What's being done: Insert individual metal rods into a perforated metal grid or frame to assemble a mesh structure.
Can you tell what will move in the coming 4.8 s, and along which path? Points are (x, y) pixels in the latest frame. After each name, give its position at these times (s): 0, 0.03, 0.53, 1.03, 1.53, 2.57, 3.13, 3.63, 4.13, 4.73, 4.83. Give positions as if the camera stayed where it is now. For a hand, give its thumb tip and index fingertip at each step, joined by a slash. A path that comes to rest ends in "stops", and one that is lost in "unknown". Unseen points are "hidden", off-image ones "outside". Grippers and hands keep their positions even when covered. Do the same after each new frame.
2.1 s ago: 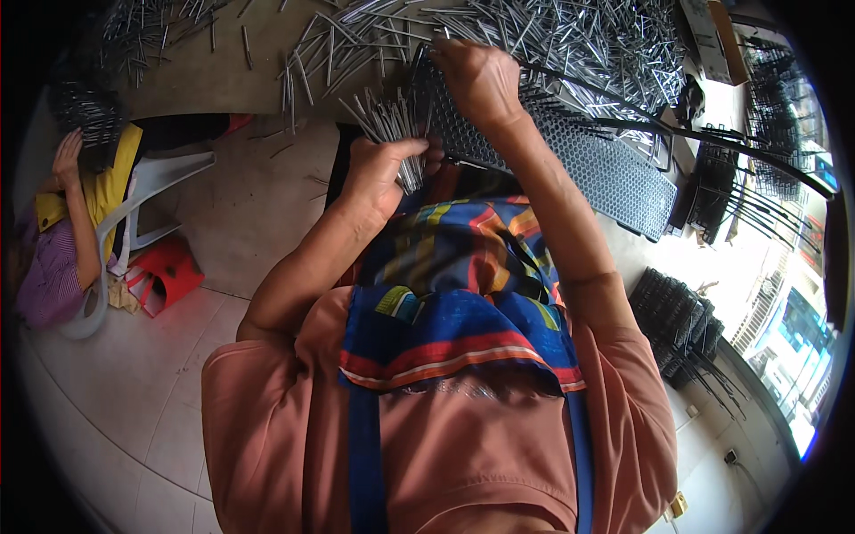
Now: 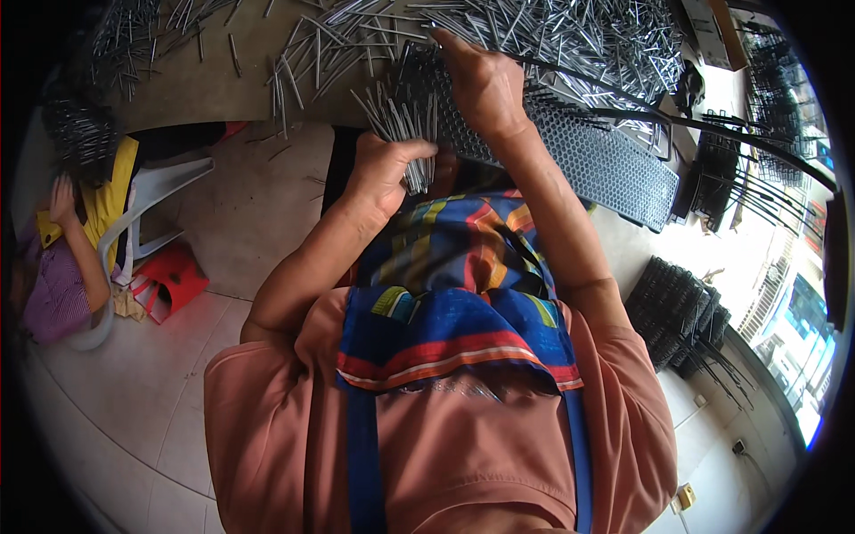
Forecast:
bundle of thin metal rods: (406, 136) (407, 137) (411, 140) (420, 176) (414, 144) (421, 137) (419, 134) (422, 132) (425, 124) stops
left hand: (432, 149)/(437, 136) (431, 147)/(437, 134) (439, 155)/(444, 135) (440, 201)/(447, 194) (439, 160)/(444, 146) (450, 148)/(453, 135) (444, 148)/(449, 140) (447, 147)/(449, 136) (447, 136)/(450, 126) stops
right hand: (453, 53)/(443, 34) (451, 54)/(440, 34) (449, 112)/(457, 108) (491, 59)/(495, 54) (470, 107)/(471, 96) (459, 123)/(464, 125) (514, 69)/(517, 65) (493, 70)/(497, 63) (488, 67)/(480, 44) (497, 83)/(486, 49) (493, 87)/(487, 55)

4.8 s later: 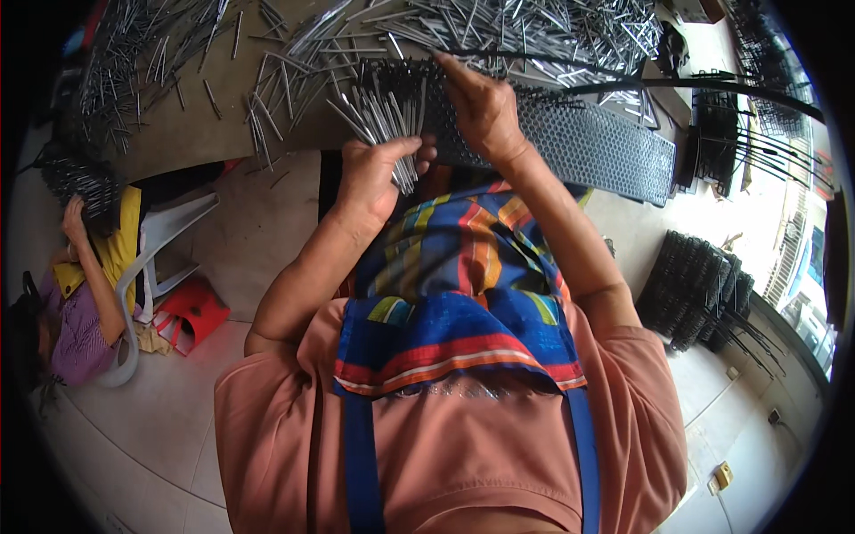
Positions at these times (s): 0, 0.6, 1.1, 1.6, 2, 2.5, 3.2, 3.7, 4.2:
left hand: (414, 141)/(418, 135) (441, 136)/(441, 123) (427, 138)/(431, 129) (428, 140)/(430, 133) unknown
right hand: (451, 85)/(437, 54) (444, 117)/(453, 126) (479, 75)/(483, 73) (482, 68)/(483, 62) (466, 73)/(469, 66) (471, 74)/(475, 69) (451, 80)/(453, 77) (471, 75)/(475, 65) (498, 89)/(497, 91)

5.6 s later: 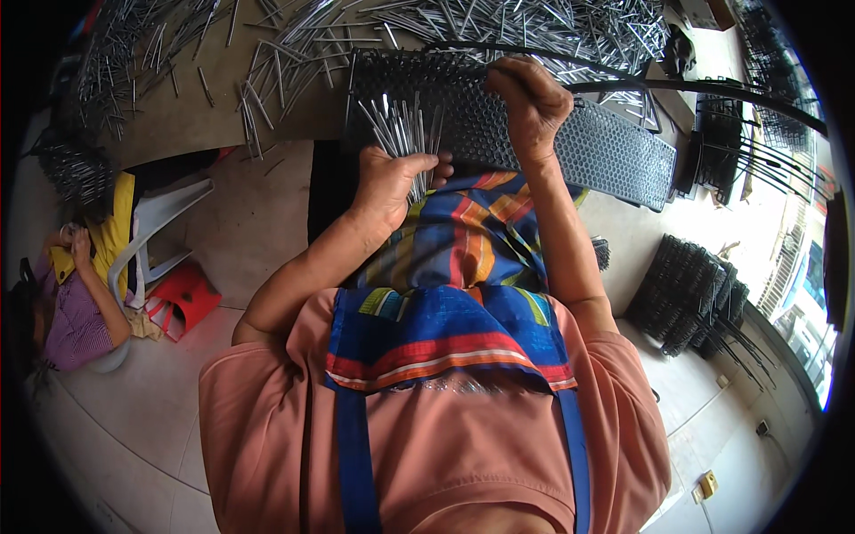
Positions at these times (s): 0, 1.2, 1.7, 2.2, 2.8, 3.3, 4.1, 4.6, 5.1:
bundle of thin metal rods: (406, 142) (410, 134) (417, 133) (421, 134) (424, 132) (429, 136) (430, 163) (431, 130) (442, 132)
left hand: (435, 157)/(437, 145) (436, 149)/(441, 141) (442, 145)/(447, 140) (447, 150)/(455, 137) (448, 146)/(453, 141) (458, 149)/(461, 140) (450, 183)/(459, 182) (455, 145)/(459, 149) (470, 152)/(475, 145)
right hand: (498, 76)/(497, 67) (480, 72)/(485, 65) (480, 79)/(488, 71) (529, 79)/(532, 79) (504, 73)/(508, 66) (468, 129)/(470, 133) (528, 81)/(532, 78) (513, 72)/(519, 64) (488, 118)/(493, 122)

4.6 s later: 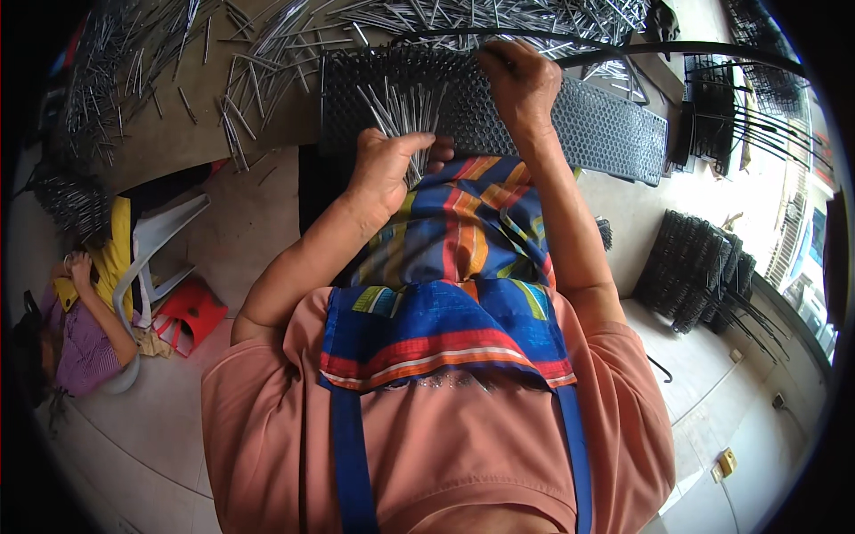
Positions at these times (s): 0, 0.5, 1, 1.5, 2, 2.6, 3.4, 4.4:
bundle of thin metal rods: (406, 124) (418, 125) (418, 127) (416, 129) (428, 125) (429, 130) (427, 165) (433, 139)
left hand: (433, 136)/(437, 140) (447, 141)/(452, 134) (442, 142)/(448, 132) (444, 144)/(449, 135) (455, 140)/(460, 138) (453, 142)/(460, 133) (446, 187)/(454, 177) (455, 158)/(462, 149)
right hand: (484, 56)/(490, 47) (464, 106)/(469, 109) (528, 66)/(534, 61) (521, 70)/(526, 64) (508, 68)/(511, 60) (547, 81)/(548, 80) (547, 78)/(547, 71) (524, 77)/(529, 70)

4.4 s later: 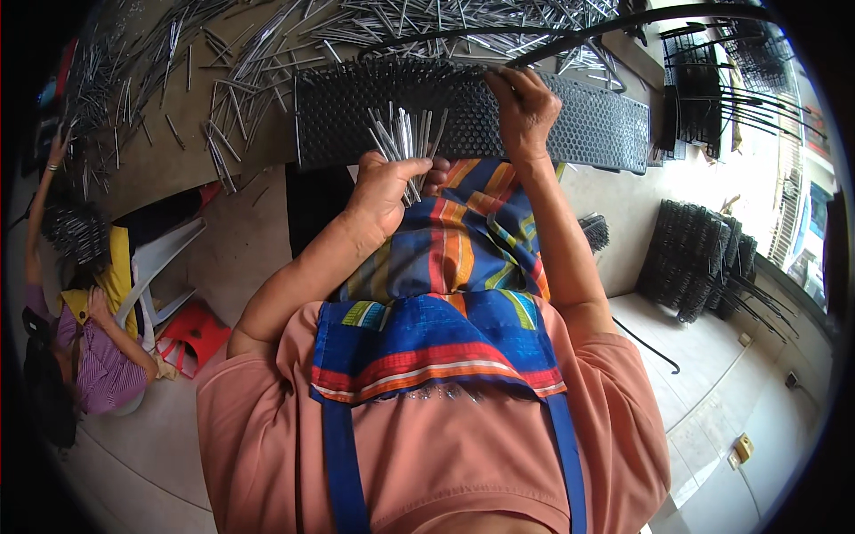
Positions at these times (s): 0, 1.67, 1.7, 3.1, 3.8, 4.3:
bundle of thin metal rods: (407, 147) (311, 165) (310, 165) (307, 157) (317, 156) (319, 156)
left hand: (430, 163)/(437, 154) (332, 171)/(336, 154) (332, 171)/(336, 154) (328, 159)/(333, 149) (335, 152)/(336, 136) (339, 154)/(345, 143)
right hand: (494, 76)/(498, 68) (321, 74)/(317, 66) (320, 75)/(317, 68) (340, 76)/(339, 66) (342, 110)/(346, 114) (362, 64)/(364, 55)

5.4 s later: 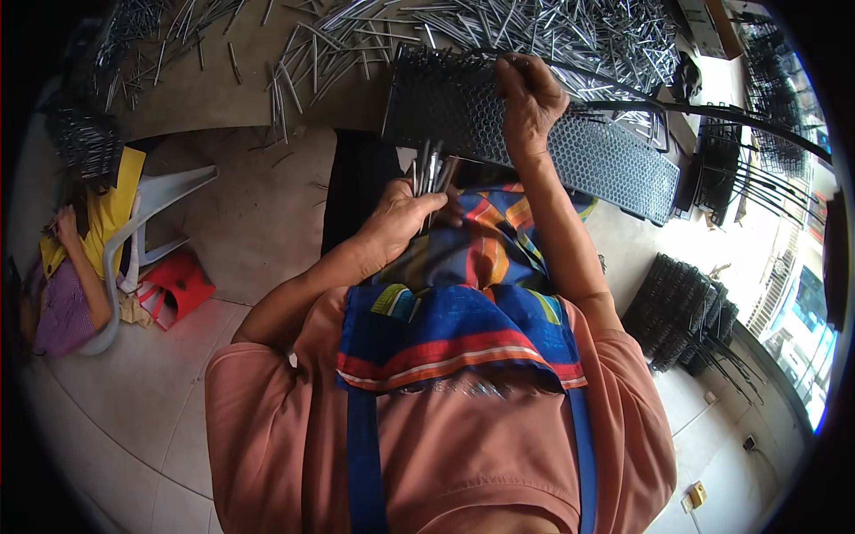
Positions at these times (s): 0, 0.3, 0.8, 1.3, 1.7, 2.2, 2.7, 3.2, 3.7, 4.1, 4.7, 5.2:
bundle of thin metal rods: (427, 178) (431, 163) (425, 155) (423, 142) (423, 138) (434, 138) (437, 134) (451, 141) (448, 135) (449, 134) (457, 169) (461, 160)
left hand: (440, 189)/(455, 188) (445, 186)/(455, 179) (441, 173)/(452, 168) (439, 150)/(446, 144) (444, 144)/(452, 137) (449, 148)/(454, 141) (455, 140)/(458, 132) (471, 150)/(473, 141) (467, 145)/(471, 134) (472, 144)/(475, 136) (467, 176)/(476, 177) (468, 171)/(478, 168)
right hand: (504, 62)/(501, 63) (495, 63)/(492, 60) (479, 65)/(482, 56) (473, 82)/(477, 71) (507, 93)/(508, 95) (496, 74)/(500, 68) (486, 84)/(477, 51) (483, 117)/(483, 110) (531, 74)/(534, 73) (506, 86)/(511, 78) (551, 87)/(557, 85) (530, 75)/(537, 71)

